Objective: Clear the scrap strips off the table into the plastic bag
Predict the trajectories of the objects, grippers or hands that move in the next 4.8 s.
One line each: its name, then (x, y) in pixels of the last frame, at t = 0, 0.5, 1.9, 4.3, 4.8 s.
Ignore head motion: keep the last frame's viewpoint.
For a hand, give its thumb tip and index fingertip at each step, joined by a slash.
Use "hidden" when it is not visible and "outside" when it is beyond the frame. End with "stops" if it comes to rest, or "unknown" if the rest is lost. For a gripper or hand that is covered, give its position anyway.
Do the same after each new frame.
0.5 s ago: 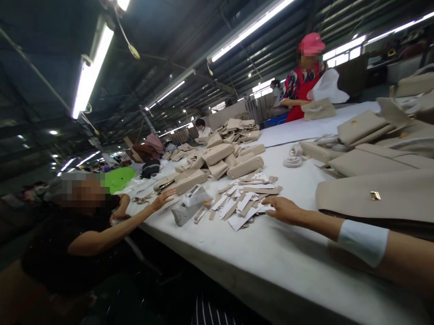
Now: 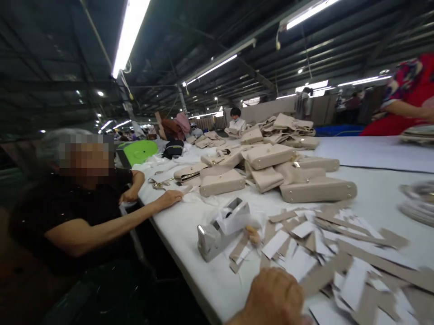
large bunch of beige and white scrap strips: (336, 257) (336, 257) (333, 251) (386, 229) (387, 227)
left hand: (304, 310)/(300, 301) (297, 297)/(298, 280) (328, 211)/(316, 202) (372, 220)/(336, 192) (371, 203)/(362, 183)

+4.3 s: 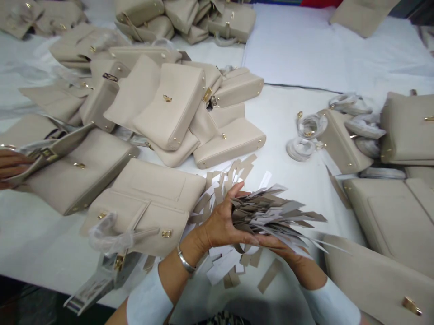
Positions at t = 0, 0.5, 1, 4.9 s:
large bunch of beige and white scrap strips: (268, 215) (266, 238) (255, 180) hidden
left hand: (257, 249)/(241, 185) (262, 237)/(265, 200) (260, 194)/(254, 177) unknown

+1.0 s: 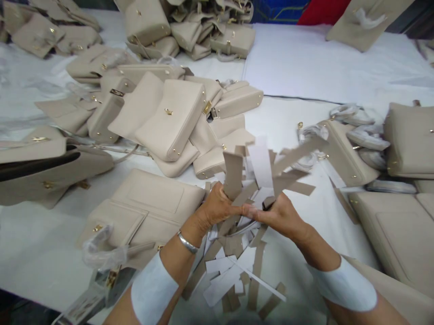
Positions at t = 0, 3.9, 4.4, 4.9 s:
large bunch of beige and white scrap strips: (254, 194) hidden hidden outside

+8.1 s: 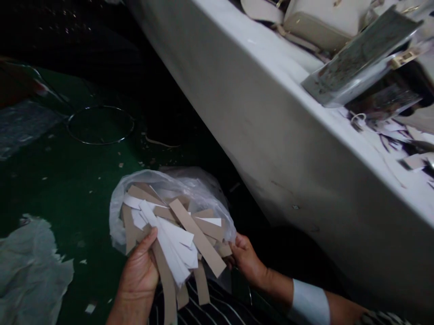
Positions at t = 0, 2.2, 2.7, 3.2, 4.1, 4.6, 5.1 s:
translucent plastic bag: (183, 199) hidden (199, 205) stops
bundle of beige and white scrap strips: hidden hidden hidden hidden outside (432, 146) outside

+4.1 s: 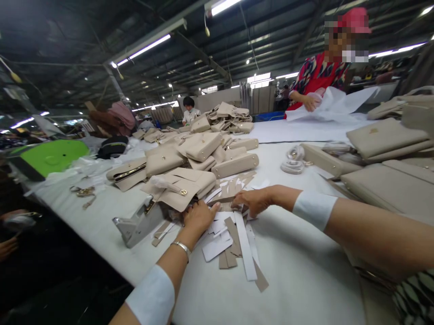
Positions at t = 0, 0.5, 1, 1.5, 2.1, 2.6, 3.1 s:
small handful of scrap strips: (231, 246) (231, 246) (231, 246) (236, 283) (241, 312) (217, 286) (204, 279)
bundle of beige and white scrap strips: (231, 194) (230, 194) (245, 207) (260, 224) (256, 243) (252, 243) (248, 242)
left hand: (218, 202)/(203, 206) (225, 197)/(208, 200) (250, 217)/(229, 203) (253, 228)/(234, 209) (277, 310)/(236, 224) (237, 284)/(221, 220) (225, 275)/(219, 245)
right hand: (251, 212)/(234, 208) (239, 186)/(227, 180) (261, 202)/(242, 196) (294, 265)/(251, 236) (281, 255)/(235, 221) (274, 247)/(236, 227) (271, 245)/(239, 227)

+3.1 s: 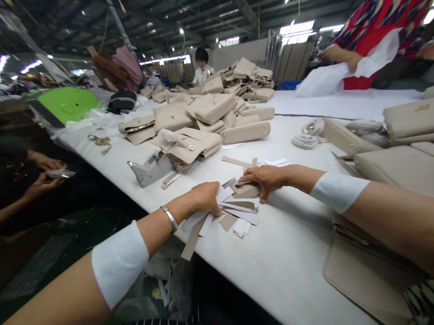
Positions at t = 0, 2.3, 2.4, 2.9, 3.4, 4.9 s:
small handful of scrap strips: (203, 217) (154, 276) (152, 276) hidden hidden hidden
bundle of beige and white scrap strips: (244, 197) (248, 204) (244, 202) (231, 206) (223, 189) (241, 169)
left hand: (221, 215)/(218, 195) (150, 265)/(145, 273) (152, 260)/(146, 267) (153, 248)/(154, 244) (195, 219)/(196, 219) (253, 169)/(235, 151)
right hand: (264, 201)/(239, 185) (260, 200)/(241, 182) (258, 199)/(239, 182) (256, 197)/(244, 191) (243, 183)/(237, 180) (229, 202)/(224, 171)

